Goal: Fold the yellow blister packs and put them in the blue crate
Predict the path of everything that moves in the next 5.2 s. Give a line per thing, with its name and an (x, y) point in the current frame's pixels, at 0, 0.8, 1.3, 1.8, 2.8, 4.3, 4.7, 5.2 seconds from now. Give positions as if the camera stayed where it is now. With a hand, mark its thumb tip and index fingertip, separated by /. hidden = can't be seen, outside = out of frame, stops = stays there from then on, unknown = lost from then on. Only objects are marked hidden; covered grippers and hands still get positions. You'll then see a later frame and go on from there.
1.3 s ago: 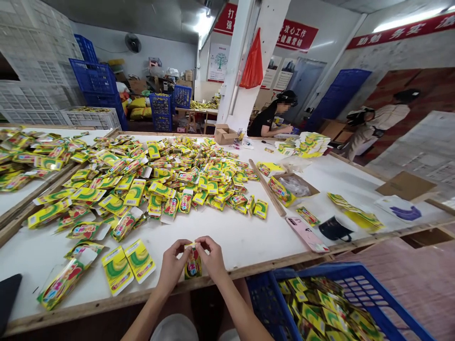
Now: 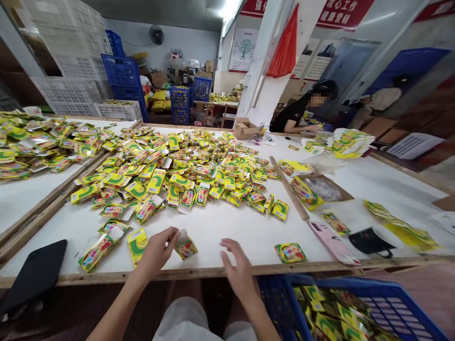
yellow blister pack: (290, 252) (290, 252) (290, 252) (290, 252) (248, 243) (210, 254) (210, 253) (242, 249)
yellow blister pack: (185, 246) (204, 251) (200, 251) (200, 254) hidden hidden hidden hidden
left hand: (180, 234)/(181, 238) (199, 239)/(199, 232) (200, 236)/(201, 235) (200, 240)/(202, 239) (212, 250)/(211, 238) (210, 237)/(212, 239) (210, 236)/(213, 239) (188, 242)/(194, 231)
right hand: (225, 252)/(223, 244) (210, 238)/(208, 233) (204, 235)/(204, 236) (204, 239)/(203, 240) (248, 240)/(248, 238) (216, 238)/(215, 238) (216, 237)/(216, 239) (244, 251)/(246, 243)

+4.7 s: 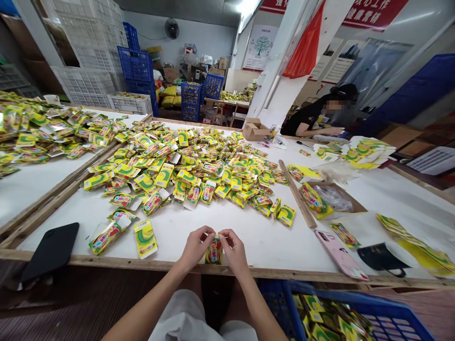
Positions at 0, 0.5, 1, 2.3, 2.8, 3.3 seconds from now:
yellow blister pack: (214, 250) (247, 250) hidden hidden hidden hidden
yellow blister pack: (146, 239) (146, 239) (162, 235) (191, 248) (214, 247) hidden
yellow blister pack: (155, 201) (155, 201) (155, 201) (155, 201) (155, 201) (181, 213)
left hand: (215, 233)/(217, 237) (193, 237)/(199, 227) (156, 238)/(165, 230) (191, 232)/(193, 233) (180, 225)/(182, 217) (183, 221)/(174, 204)
right hand: (220, 235)/(219, 237) (248, 251)/(250, 244) (248, 256)/(248, 253) (197, 232)/(196, 233) (225, 240)/(224, 238) unknown

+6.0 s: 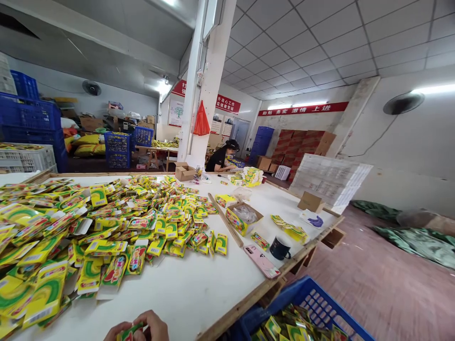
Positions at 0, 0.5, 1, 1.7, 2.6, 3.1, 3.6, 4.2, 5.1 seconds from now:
yellow blister pack: (90, 275) (90, 275) (89, 274) outside outside (183, 318) hidden hidden hidden
yellow blister pack: hidden hidden hidden (87, 286) (87, 286) (87, 286) (86, 284) outside outside

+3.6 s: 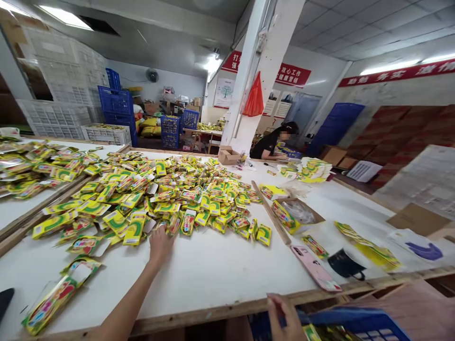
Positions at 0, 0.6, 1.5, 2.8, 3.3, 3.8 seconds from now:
yellow blister pack: (159, 228) (187, 289) (184, 287) hidden hidden hidden
yellow blister pack: (134, 230) (134, 230) (134, 230) (134, 230) (167, 251) (185, 289)
left hand: (174, 233)/(170, 229) (185, 271)/(184, 264) (187, 268)/(188, 268) (173, 253)/(170, 240) (165, 252)/(165, 244) (185, 279)/(186, 268)

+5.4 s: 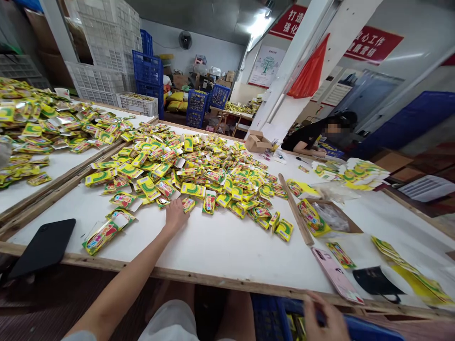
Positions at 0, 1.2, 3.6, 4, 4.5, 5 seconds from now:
yellow blister pack: (168, 190) (204, 255) hidden hidden hidden hidden
yellow blister pack: (188, 204) (188, 204) (196, 218) (200, 258) (195, 255) (196, 252)
left hand: (188, 211)/(184, 201) (198, 254)/(203, 240) (199, 228)/(200, 209) (200, 244)/(202, 243) (198, 241)/(201, 241) (198, 240)/(199, 238)
right hand: (310, 300)/(311, 296) (211, 255)/(206, 250) (285, 285)/(287, 281) (209, 246)/(210, 238) (206, 242)/(203, 243) (205, 239)/(203, 240)

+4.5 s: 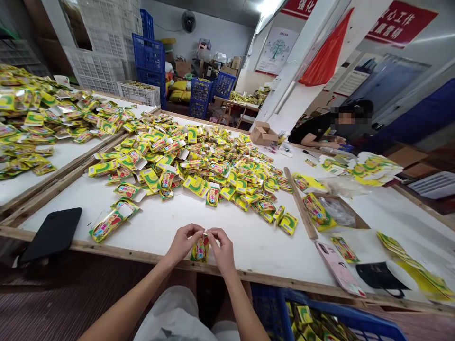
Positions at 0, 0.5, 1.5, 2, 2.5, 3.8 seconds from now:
yellow blister pack: (196, 186) (196, 186) (200, 187) (211, 248) (205, 250) hidden
left hand: (202, 232)/(205, 233) (202, 231)/(203, 230) (199, 194)/(205, 186) (207, 232)/(208, 225) (204, 234)/(204, 226) (218, 202)/(213, 192)

